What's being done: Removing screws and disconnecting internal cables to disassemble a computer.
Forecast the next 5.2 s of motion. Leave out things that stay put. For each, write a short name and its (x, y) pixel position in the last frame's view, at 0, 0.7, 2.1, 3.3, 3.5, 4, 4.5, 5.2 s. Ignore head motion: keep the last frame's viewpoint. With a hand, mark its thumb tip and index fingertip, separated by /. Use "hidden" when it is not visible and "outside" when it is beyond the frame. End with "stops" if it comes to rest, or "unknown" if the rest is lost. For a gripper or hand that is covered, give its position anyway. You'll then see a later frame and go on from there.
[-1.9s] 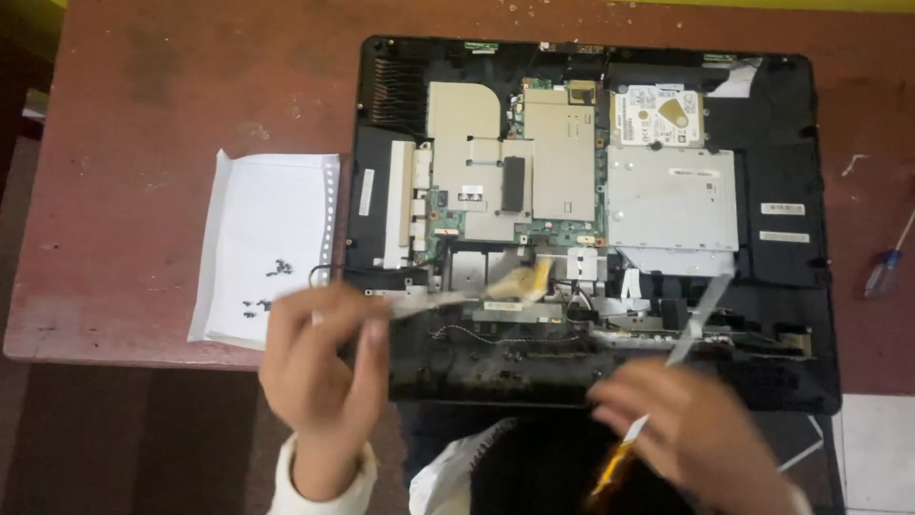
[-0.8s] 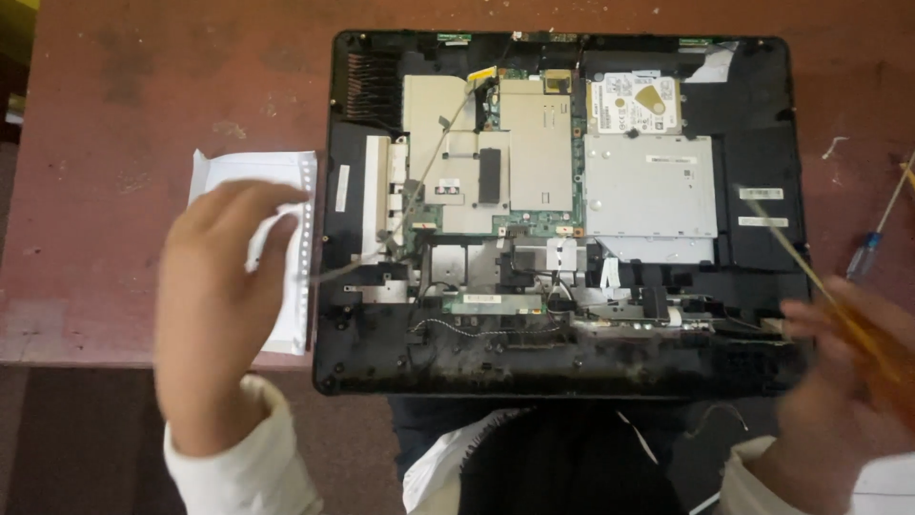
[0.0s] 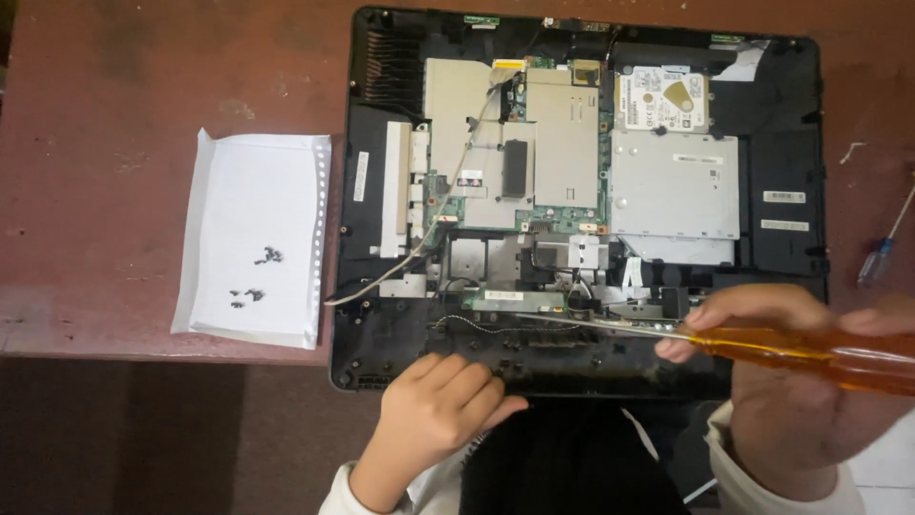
translucent orange screwdriver: (729, 343) (637, 314) (487, 313) (464, 278) (444, 284) (463, 293) (445, 309) (466, 290)
left hand: (521, 391)/(496, 388) (519, 387)/(487, 393) (494, 384)/(490, 378) (482, 304)/(474, 298) (489, 312)/(455, 305) (465, 300)/(467, 299) (446, 307)/(454, 300) (455, 307)/(438, 319)
right hand: (826, 376)/(848, 307) (655, 330)/(690, 295) (480, 393)/(478, 349) (480, 345)/(409, 247) (438, 367)/(425, 247) (501, 302)/(428, 266) (454, 296)/(422, 268) (452, 301)/(448, 269)

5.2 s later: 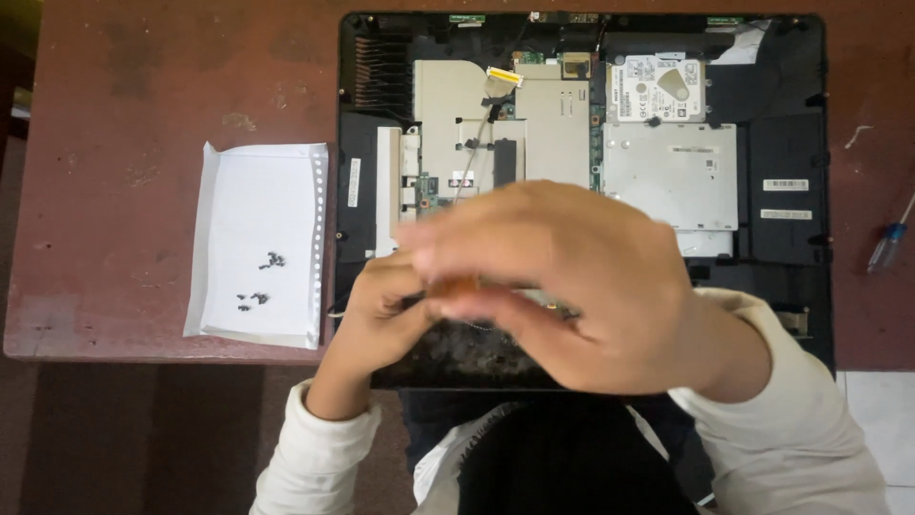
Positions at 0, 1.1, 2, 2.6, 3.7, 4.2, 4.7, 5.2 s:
translucent orange screwdriver: (457, 286) (467, 263) (511, 244) (544, 287) (520, 305) (720, 224) (744, 282) (721, 282)
left hand: (452, 304)/(437, 316) (472, 301)/(465, 258) (444, 308)/(447, 299) (320, 356)/(317, 356) (298, 302)/(293, 297) (348, 348)/(326, 321) (333, 349)/(323, 328) (335, 349)/(327, 333)
right hand: (439, 294)/(429, 262) (439, 295)/(413, 221) (486, 270)/(501, 167) (554, 305)/(595, 204) (563, 314)/(540, 239) (838, 207)/(772, 162) (854, 299)/(778, 238) (789, 295)/(848, 212)

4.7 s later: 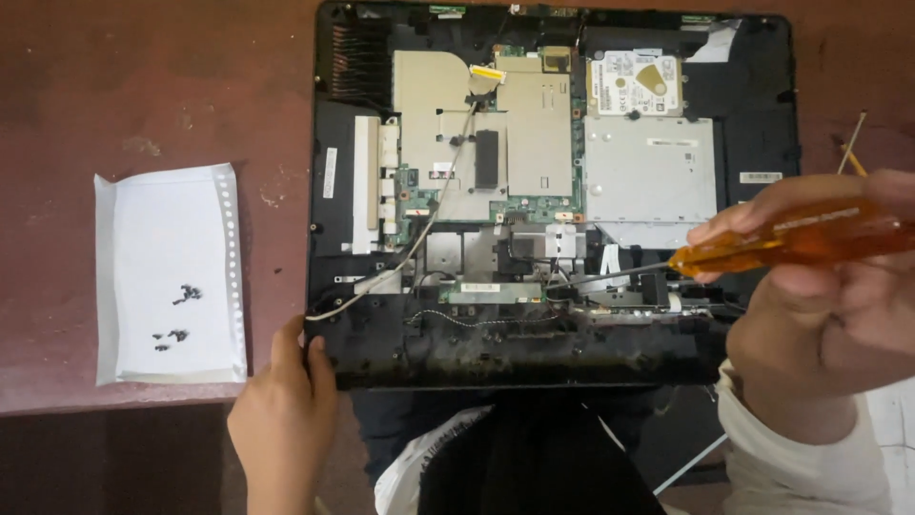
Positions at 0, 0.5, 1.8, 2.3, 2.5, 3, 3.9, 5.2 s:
translucent orange screwdriver: (729, 255) (713, 253) (623, 276) (628, 273) (628, 280) (657, 305) (632, 281) (644, 285)
left hand: (307, 346)/(296, 325) (310, 347)/(300, 330) (576, 296)/(591, 301) (597, 302)/(581, 292) (595, 312)/(574, 288) (560, 298)/(586, 300) (577, 310)/(566, 295) (585, 316)/(565, 297)
right hand: (834, 265)/(760, 211) (776, 263)/(837, 177) (789, 321)/(636, 272) (671, 298)/(675, 264) (680, 295)/(674, 286) (755, 281)/(676, 342) (694, 319)/(654, 241) (658, 379)/(716, 254)

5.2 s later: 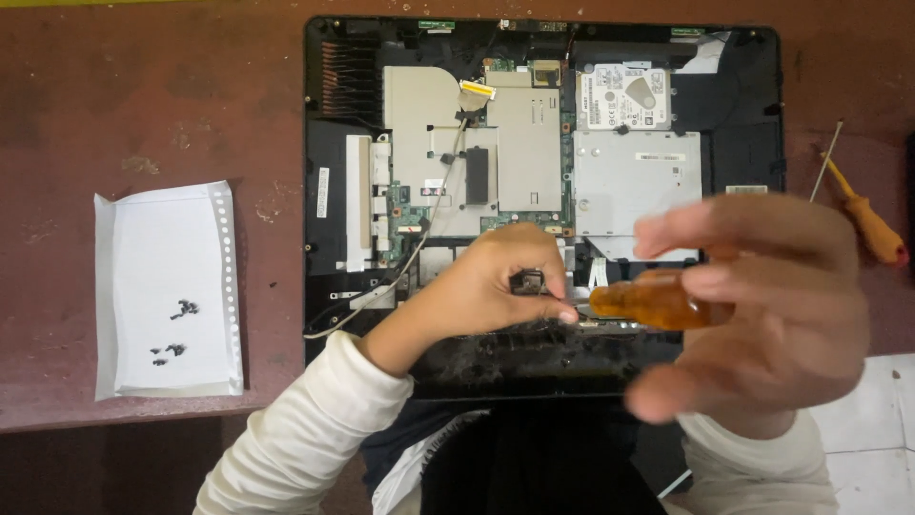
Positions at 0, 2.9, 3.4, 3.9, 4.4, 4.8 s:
translucent orange screwdriver: (633, 299) hidden (842, 321) (883, 442) (821, 510) (791, 463)
narrow green circuit board with white label: hidden (473, 420) (473, 420) (527, 373) (582, 456) (547, 453)
left hand: (575, 324)/(554, 306) (282, 357)/(269, 331) (326, 399)/(323, 393) (488, 352)/(491, 336) (532, 439)/(530, 407) (509, 458)/(503, 402)

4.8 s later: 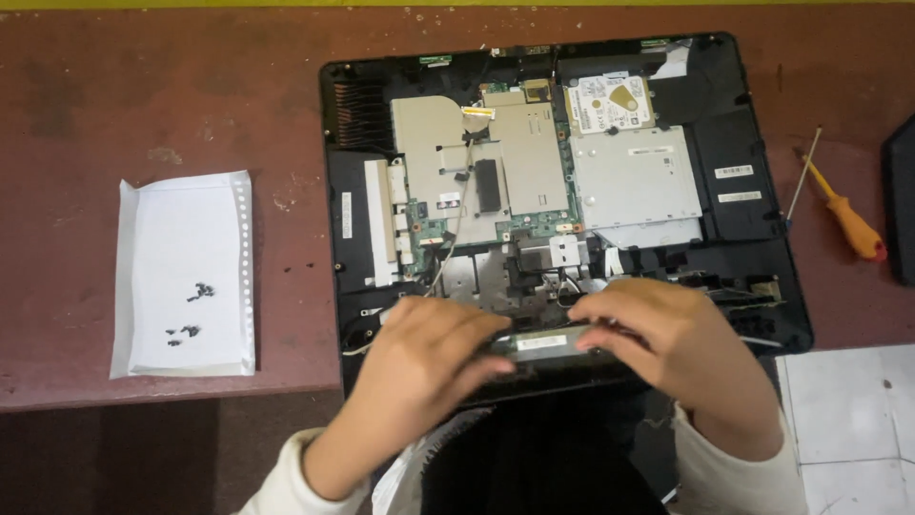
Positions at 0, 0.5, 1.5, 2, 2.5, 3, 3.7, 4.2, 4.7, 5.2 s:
translucent orange screwdriver: (753, 340) (745, 310) outside outside outside outside (907, 392) (806, 201) (734, 140) (730, 127)
gray display cable with yellow connector: (457, 232) (457, 232) (457, 232) (457, 232) (457, 232) (457, 232) (481, 226) (475, 255) (487, 238) (491, 234)
narrow green circuit board with white label: (543, 343) (537, 345) outside outside outside outside outside stops
left hand: (510, 372)/(501, 319) (493, 330)/(500, 325) (421, 277)/(422, 269) unknown
right hand: (585, 343)/(578, 319) (578, 358)/(571, 343) outside outside outside (756, 298)/(772, 266) (913, 355)/outside (819, 204)/outside (758, 148)/(861, 95) (780, 131)/(885, 75)

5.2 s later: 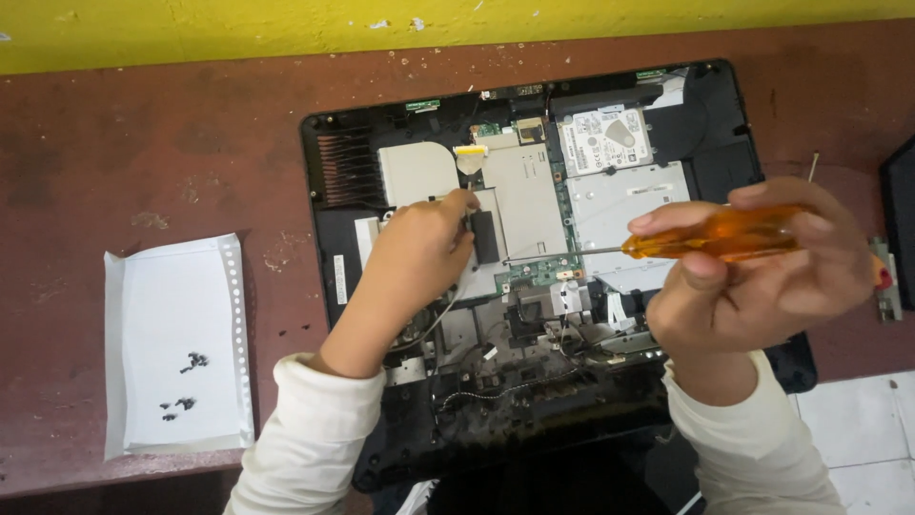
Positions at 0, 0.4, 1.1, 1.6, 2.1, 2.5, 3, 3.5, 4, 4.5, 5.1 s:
translucent orange screwdriver: (665, 243) (662, 242) (597, 227) (569, 207) (552, 202) (559, 204) (541, 216) (557, 201) (571, 200) (562, 200) (562, 193)
gray display cable with yellow connector: (457, 289) (458, 291) (577, 412) (502, 440) stops
left hand: (459, 238)/(470, 208) (460, 239)/(472, 205) (515, 434)/(557, 407) (527, 263)/(544, 254) (520, 271)/(515, 267) (523, 276)/(525, 269) (525, 277)/(501, 272) (535, 286)/(514, 269) (522, 272)/(513, 269) (531, 283)/(509, 266) (522, 276)/(525, 267)
right hand: (719, 244)/(812, 220) (707, 238)/(795, 219) (643, 211)/(628, 178) (621, 202)/(580, 161) (588, 200)/(559, 153) (587, 206)/(572, 148) (574, 225)/(554, 146) (608, 192)/(571, 140) (578, 191)/(650, 114) (574, 218)/(614, 142) (567, 276)/(622, 102)

